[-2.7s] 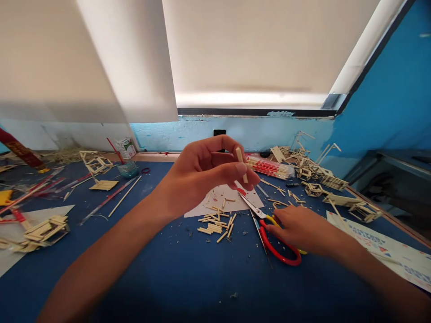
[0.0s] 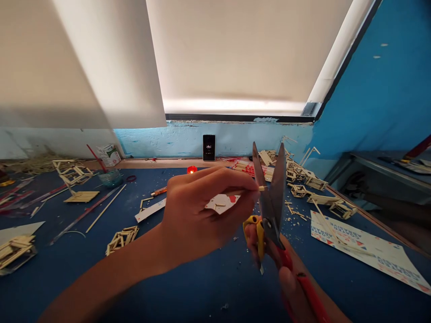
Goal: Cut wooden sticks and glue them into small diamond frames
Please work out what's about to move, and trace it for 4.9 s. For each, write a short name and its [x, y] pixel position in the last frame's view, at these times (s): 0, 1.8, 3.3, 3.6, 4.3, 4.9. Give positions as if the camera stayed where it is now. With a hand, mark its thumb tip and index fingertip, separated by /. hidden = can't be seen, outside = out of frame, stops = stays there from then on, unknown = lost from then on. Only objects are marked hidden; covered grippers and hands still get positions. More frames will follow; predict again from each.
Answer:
red and yellow handled scissors: [275, 239] [268, 247] [267, 238] [267, 241] [271, 241] [264, 233]
short wooden stick: [259, 188] [261, 185] hidden hidden [267, 193] [260, 188]
left hand: [256, 192]/[266, 197] [252, 193]/[270, 197] [255, 200]/[258, 202] [255, 202]/[255, 205] [261, 207]/[260, 208] [256, 196]/[253, 203]
right hand: [273, 269]/[247, 236] [281, 272]/[244, 241] [251, 256]/[258, 241] [246, 250]/[260, 253] [260, 267]/[238, 243] [251, 237]/[240, 246]

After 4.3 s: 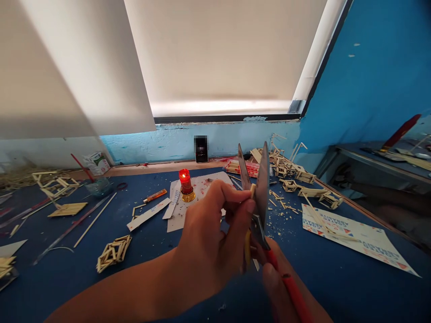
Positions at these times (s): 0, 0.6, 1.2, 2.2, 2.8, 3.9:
red and yellow handled scissors: [261, 239] [254, 232] [261, 211] [312, 182] [316, 175] [255, 238]
short wooden stick: [253, 192] [246, 188] [251, 190] [258, 203] [259, 216] [240, 188]
left hand: [247, 206]/[246, 208] [243, 196]/[240, 203] [246, 198]/[249, 186] [258, 209]/[261, 207] [273, 219]/[267, 223] [235, 202]/[241, 213]
right hand: [250, 266]/[231, 244] [240, 236]/[233, 246] [244, 213]/[247, 243] [271, 194]/[264, 213] [264, 196]/[265, 210] [246, 271]/[229, 247]

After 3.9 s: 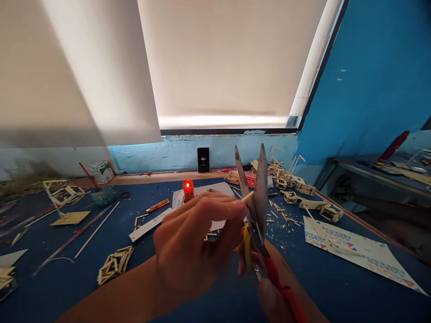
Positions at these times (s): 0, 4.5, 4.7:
left hand: [243, 210]/[249, 220] [243, 214]/[243, 234] [243, 212]/[242, 230]
right hand: [254, 277]/[235, 257] [244, 272]/[233, 255] [235, 240]/[239, 261]

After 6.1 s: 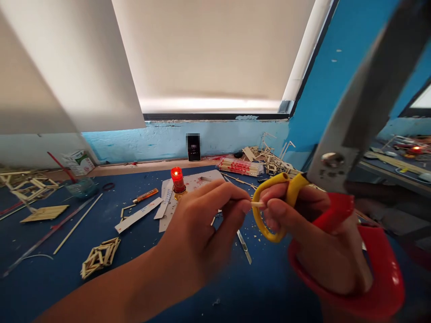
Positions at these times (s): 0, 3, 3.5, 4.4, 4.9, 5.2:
red and yellow handled scissors: [330, 179] [243, 230] [245, 225] [238, 215] [235, 209] [233, 207]
short wooden stick: [256, 205] [236, 187] [239, 184] [233, 183] [237, 185] [240, 187]
left hand: [246, 204]/[252, 215] [239, 196]/[239, 192] [243, 192]/[246, 193] [236, 191]/[234, 197] [233, 183]/[232, 187] [235, 187]/[233, 193]
right hand: [269, 197]/[265, 202] [237, 235]/[233, 241] [235, 244]/[223, 230] unknown

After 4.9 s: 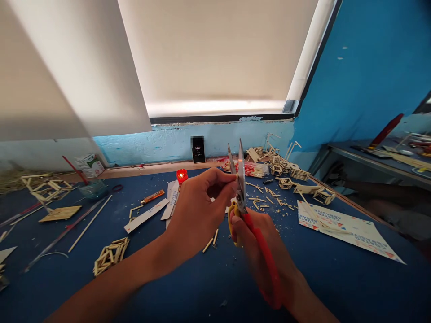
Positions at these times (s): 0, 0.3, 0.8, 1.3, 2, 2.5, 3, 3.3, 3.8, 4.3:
red and yellow handled scissors: [242, 208] [241, 207] [261, 196] [258, 218] [252, 218] stops
short wooden stick: [244, 185] [247, 187] [250, 189] [191, 215] [185, 226] [195, 174] [213, 163] [212, 167] stops
L-shaped glued stick piece: hidden hidden hidden [210, 205] [203, 207] [203, 175] [217, 143] [204, 149] [206, 151] [213, 151]
left hand: [240, 183]/[239, 187] [241, 187]/[239, 193] [254, 197]/[254, 191] [196, 216]/[196, 215] [191, 223]/[189, 228] [199, 173]/[199, 172] [222, 167]/[219, 158] [222, 175]/[218, 160] [218, 170]/[217, 162] [217, 167]/[220, 157]
right hand: [231, 210]/[237, 234] [231, 214]/[231, 236] [247, 198]/[256, 221] [252, 222]/[271, 231] [210, 212]/[206, 212] [215, 185]/[216, 186] [226, 162]/[230, 162] [222, 166]/[226, 166] [222, 168]/[225, 170] [228, 164]/[230, 158]

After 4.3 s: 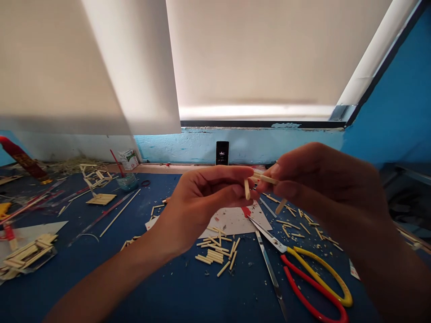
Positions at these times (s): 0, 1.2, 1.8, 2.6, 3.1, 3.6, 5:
short wooden stick: [247, 189] [244, 189] [246, 184] [245, 186] [240, 197] [244, 201] [248, 190]
L-shaped glued stick piece: [271, 181] [248, 190] [252, 186] [257, 188] [262, 189] hidden [262, 190]
left hand: [253, 187]/[259, 174] [256, 200]/[257, 185] [256, 189]/[260, 177] [254, 192]/[260, 180] [250, 185]/[255, 180] [255, 187]/[260, 180] [259, 201]/[259, 181]
right hand: [270, 187]/[278, 181] [254, 192]/[259, 196] [255, 187]/[257, 188] [256, 190]/[258, 193] [261, 191]/[256, 189] [270, 203]/[271, 202] [257, 193]/[268, 195]

